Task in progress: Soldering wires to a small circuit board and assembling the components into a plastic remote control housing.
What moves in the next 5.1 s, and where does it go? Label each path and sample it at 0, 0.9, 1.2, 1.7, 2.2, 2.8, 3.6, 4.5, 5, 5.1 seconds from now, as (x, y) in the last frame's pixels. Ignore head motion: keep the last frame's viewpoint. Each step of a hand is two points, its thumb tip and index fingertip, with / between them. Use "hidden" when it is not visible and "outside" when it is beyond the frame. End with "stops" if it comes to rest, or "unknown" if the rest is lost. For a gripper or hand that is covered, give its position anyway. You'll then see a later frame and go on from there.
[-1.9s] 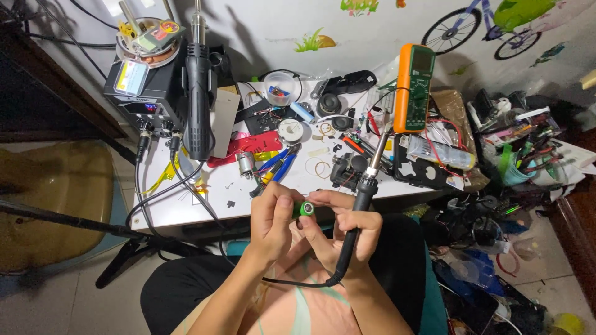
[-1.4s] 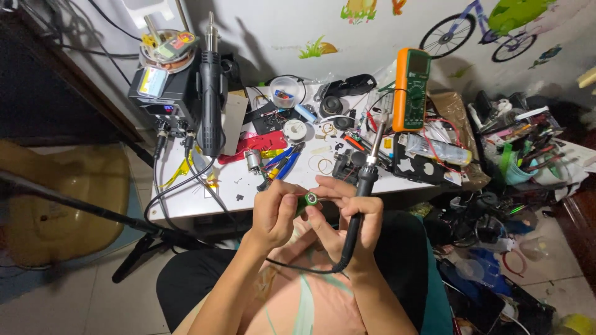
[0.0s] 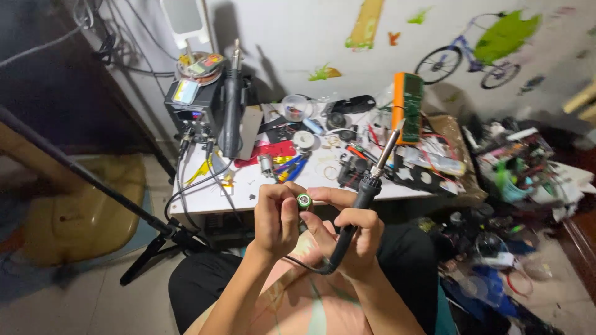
black soldering iron: (365, 195) (301, 160) (305, 161) (307, 165) (334, 171) (329, 180) (328, 171) (331, 170) (327, 176) (327, 175)
green cylindrical battery with wires: (304, 201) (263, 176) (267, 177) (267, 177) (266, 185) (254, 179) stops
left hand: (293, 200)/(291, 199) (258, 182)/(254, 178) (262, 180)/(257, 175) (260, 180)/(257, 176) (260, 184)/(258, 193) (249, 180)/(246, 179) (253, 183)/(248, 180) (248, 183)/(244, 180) (249, 183)/(245, 183) (250, 183)/(247, 184)
right hand: (305, 219)/(342, 218) (263, 184)/(290, 179) (265, 185)/(293, 180) (266, 191)/(296, 183) (349, 183)/(348, 168) (322, 180)/(319, 176) (321, 169)/(319, 168) (325, 169)/(325, 167) (319, 176)/(317, 173) (319, 176)/(315, 174)

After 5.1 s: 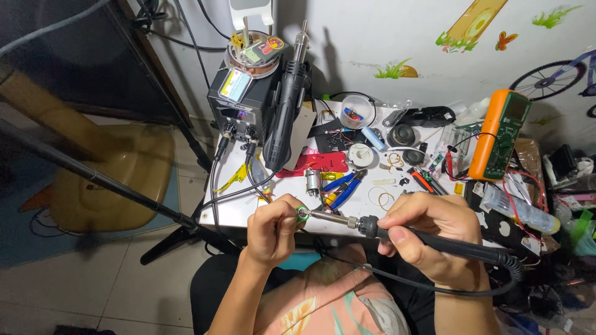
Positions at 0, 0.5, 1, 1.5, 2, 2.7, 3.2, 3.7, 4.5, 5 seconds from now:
black soldering iron: (405, 235) (428, 220) (449, 207) (447, 216) (404, 245) (384, 252) (405, 244) (444, 230) (458, 231) (460, 231)
green cylindrical battery with wires: (302, 215) (301, 212) (298, 209) (301, 214) (304, 220) (325, 250) (339, 253) (395, 236) (414, 246) (403, 262)
left hand: (297, 215)/(293, 216) (296, 212)/(293, 214) (293, 208)/(289, 207) (289, 211)/(294, 212) (294, 215)/(296, 215) (312, 233)/(317, 228) (265, 269)/(299, 200) (313, 242)/(329, 211) (379, 300)/(347, 265) (398, 311)/(378, 284)
right hand: (394, 234)/(389, 228) (430, 220)/(428, 210) (467, 204)/(460, 204) (446, 222)/(435, 213) (408, 275)/(370, 247) (315, 277)/(362, 278) (345, 254)/(384, 265) (426, 235)/(444, 242) (453, 240)/(464, 253) (442, 263)/(464, 259)

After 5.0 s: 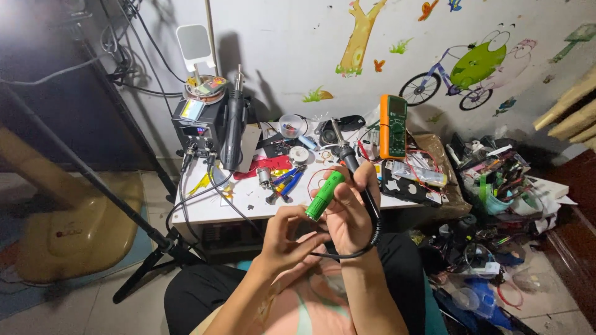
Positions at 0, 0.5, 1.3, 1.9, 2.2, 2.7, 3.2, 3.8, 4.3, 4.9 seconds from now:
black soldering iron: (352, 164) (355, 167) (355, 171) (345, 191) (337, 191) (330, 194) (330, 194) (331, 192) (371, 189) (376, 202)
green cylindrical battery with wires: (324, 195) (336, 193) (340, 190) (340, 216) (338, 218) (329, 223) (328, 221) (316, 215) (300, 199) (299, 190)
left hand: (333, 238)/(312, 217) (320, 231)/(313, 217) (326, 238)/(330, 247) (320, 244)/(317, 238) (319, 250)/(312, 231) (321, 253)/(316, 224) (321, 248)/(329, 224) (312, 238)/(317, 221) (299, 220)/(301, 200) (298, 206)/(303, 192)
right hand: (344, 184)/(363, 186) (357, 181)/(366, 188) (362, 181)/(359, 187) (359, 210)/(357, 209) (356, 212)/(353, 211) (347, 217)/(343, 211) (346, 217)/(343, 212) (332, 213)/(338, 213) (407, 205)/(389, 181) (392, 204)/(385, 197)

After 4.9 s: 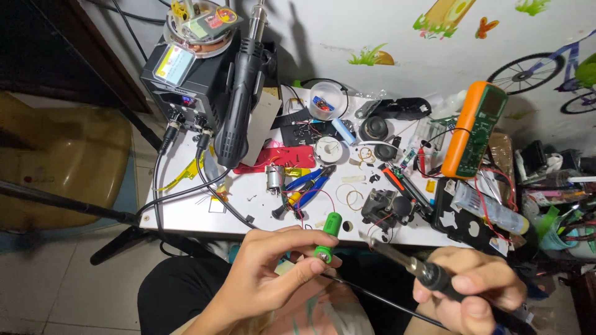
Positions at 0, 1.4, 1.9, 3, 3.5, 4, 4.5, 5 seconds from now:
black soldering iron: (445, 284) (421, 291) stops
right hand: (472, 301)/(464, 284) (433, 295)/(428, 290) (433, 298)/(429, 292) (430, 298)/(426, 293) (428, 298)/(424, 294) (428, 299)/(423, 293) (427, 297)/(422, 292) (428, 294)/(422, 291)

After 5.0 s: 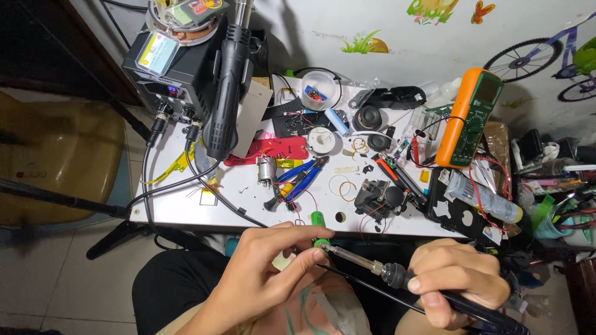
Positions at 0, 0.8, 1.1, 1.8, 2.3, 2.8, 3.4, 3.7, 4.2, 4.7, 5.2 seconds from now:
black soldering iron: (413, 285) (414, 285) (412, 287) (474, 283) (474, 280) (450, 218) (284, 29) (260, 28) (247, 44) stops
green cylindrical battery with wires: (319, 232) (321, 233) (320, 232) (319, 233) (326, 237) (272, 248) (29, 317) outside outside outside outside
left hand: (319, 255)/(330, 238) (320, 256)/(331, 239) (320, 255)/(331, 238) (320, 256)/(330, 240) (325, 266)/(334, 238) (269, 294)/(276, 253) outside outside unknown
right hand: (423, 287)/(418, 284) (424, 290)/(418, 287) (422, 291)/(417, 289) (500, 297)/(500, 292) (503, 292)/(498, 288) (450, 218)/(459, 215) (277, 20)/(279, 22) (262, 29)/(264, 30) (307, 32)/outside (390, 284)/(346, 266) (441, 320)/(423, 287)

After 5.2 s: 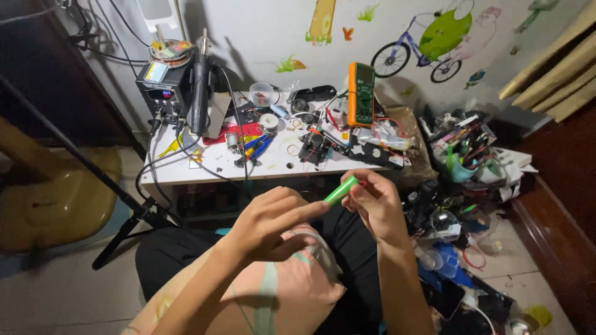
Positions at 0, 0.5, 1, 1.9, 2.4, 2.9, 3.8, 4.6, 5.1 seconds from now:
green cylindrical battery with wires: (341, 191) (374, 203) (358, 207) (302, 235) (264, 210) (274, 202) (292, 188) (301, 176) hidden
left hand: (319, 240)/(329, 204) (318, 201)/(321, 188) (311, 210)/(315, 201) (233, 233)/(241, 218) (219, 201)/(223, 188) (232, 198)/(237, 186) (245, 157)/(238, 137) (232, 149)/(223, 132) (233, 144)/(223, 128)
right hand: (353, 187)/(345, 179) (390, 203)/(384, 188) (362, 209)/(365, 201) (310, 232)/(311, 227) (278, 200)/(271, 201) (243, 208)/(240, 192) (295, 172)/(294, 171) (303, 160)/(298, 160) (262, 145)/(256, 143)

